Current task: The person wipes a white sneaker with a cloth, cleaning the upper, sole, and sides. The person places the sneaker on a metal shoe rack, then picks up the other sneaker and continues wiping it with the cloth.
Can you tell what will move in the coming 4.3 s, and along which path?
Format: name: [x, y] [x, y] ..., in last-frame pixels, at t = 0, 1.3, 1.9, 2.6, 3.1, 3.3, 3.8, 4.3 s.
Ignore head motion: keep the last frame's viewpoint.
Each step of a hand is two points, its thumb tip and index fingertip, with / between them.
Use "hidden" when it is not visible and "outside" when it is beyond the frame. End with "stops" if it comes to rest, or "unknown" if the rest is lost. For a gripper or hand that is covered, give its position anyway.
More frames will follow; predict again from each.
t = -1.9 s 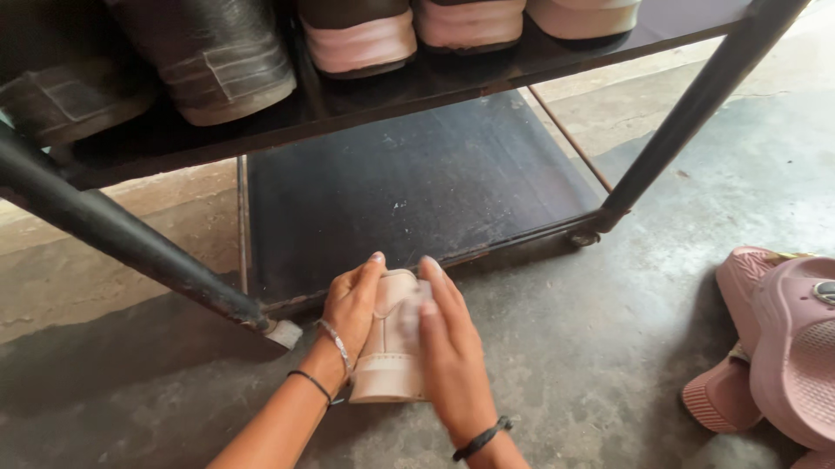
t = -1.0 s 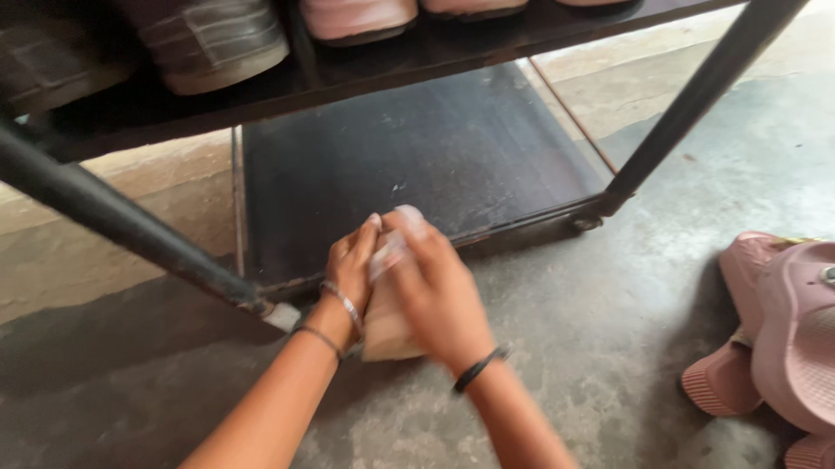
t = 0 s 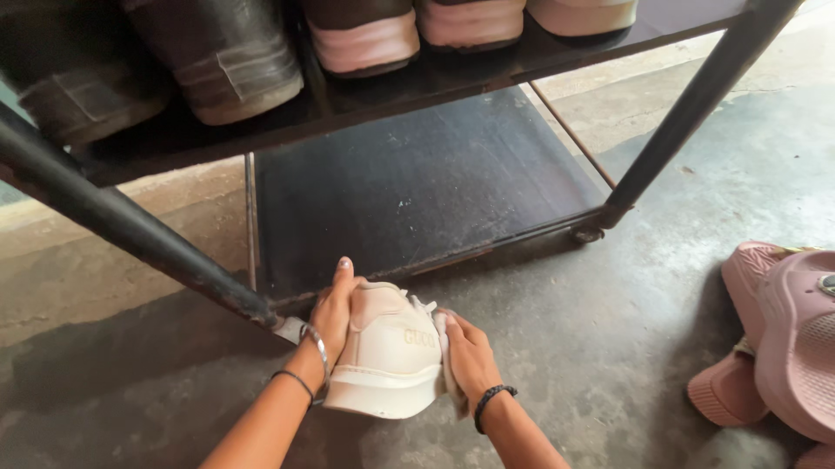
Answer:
white sneaker: [385, 352] [459, 323] [468, 334] [446, 333] [449, 334] [445, 328] [488, 318] [510, 318]
white cleaning cloth: [446, 358] [565, 293] [553, 293] [434, 249] [458, 259] [460, 265] [463, 284] [461, 255]
left hand: [341, 258]/[374, 287] [417, 270]/[410, 246] [446, 259]/[446, 252] [428, 268]/[429, 268] [419, 262]/[426, 264] [415, 258]/[424, 256] [427, 242]/[443, 248] [442, 241]/[457, 244]
right hand: [446, 311]/[429, 304] [541, 328]/[540, 270] [534, 324]/[558, 279] [455, 297]/[458, 253] [470, 297]/[459, 263] [469, 296]/[459, 266] [445, 324]/[459, 269] [477, 317]/[461, 267]

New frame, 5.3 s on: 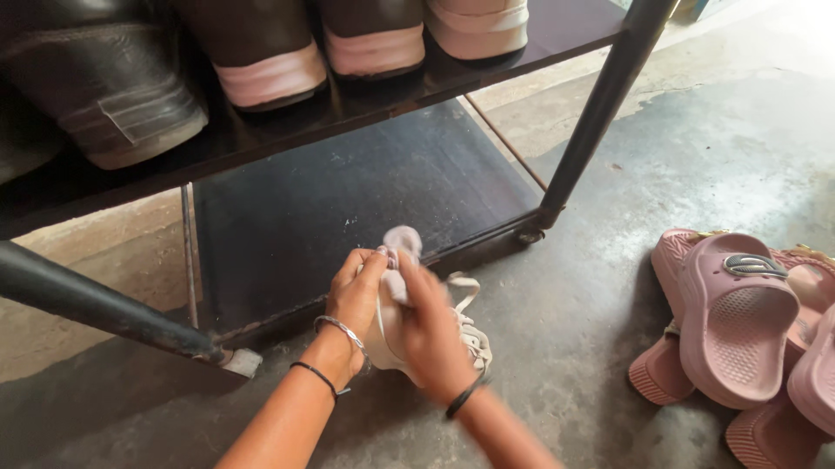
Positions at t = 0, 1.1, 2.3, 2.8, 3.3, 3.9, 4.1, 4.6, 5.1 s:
white sneaker: [411, 328] [383, 333] [394, 346] [396, 332] [409, 325] [418, 324] [402, 316] [415, 305] [411, 335]
white cleaning cloth: [401, 258] [394, 284] [428, 297] [404, 303] [387, 300] [379, 311] [453, 323] [398, 389] [416, 229]
left hand: [378, 253]/[387, 269] [348, 266]/[365, 271] [366, 287]/[382, 294] [351, 258]/[346, 269] [374, 255]/[365, 260] [366, 253]/[364, 259] [358, 250]/[357, 260] [353, 249]/[380, 272] [380, 258]/[398, 262]
right hand: [420, 308]/[412, 260] [425, 320]/[406, 310] [430, 355]/[424, 295] [418, 345]/[417, 326] [431, 351]/[424, 303] [407, 366]/[408, 307] [436, 363]/[429, 325] [405, 366]/[405, 326] [390, 243]/[384, 230]

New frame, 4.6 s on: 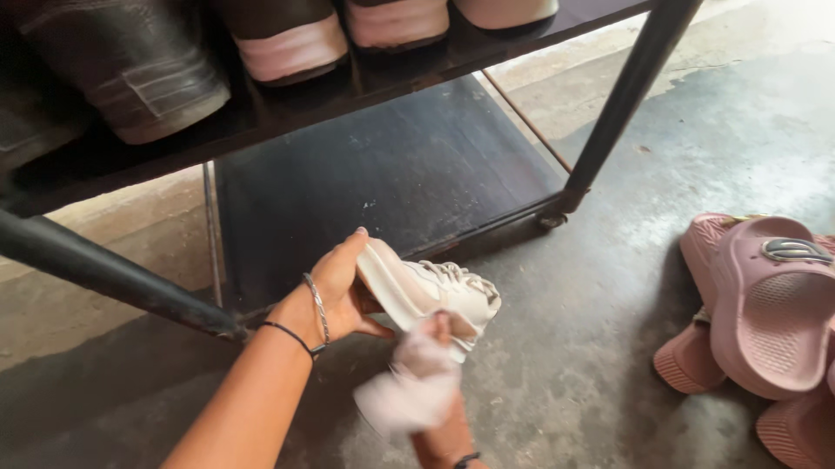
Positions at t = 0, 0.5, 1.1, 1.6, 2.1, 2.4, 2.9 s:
white sneaker: [427, 294] [423, 325] [410, 333] [397, 326] [422, 325] [459, 331] [421, 333]
white cleaning cloth: [411, 379] [426, 216] [404, 254] [409, 277] [383, 249] [392, 256] [361, 257]
left hand: [364, 239]/[391, 262] [390, 246]/[409, 251] [374, 262]/[395, 262] [377, 260]/[392, 259] [363, 260]/[380, 241] [385, 259]/[411, 257] [354, 269]/[377, 279]
right hand: [418, 355]/[417, 315] [401, 231]/[394, 218] [403, 294]/[412, 267] [426, 312]/[418, 287] [401, 256]/[394, 242] [388, 314]/[395, 268] [385, 284]/[382, 252]

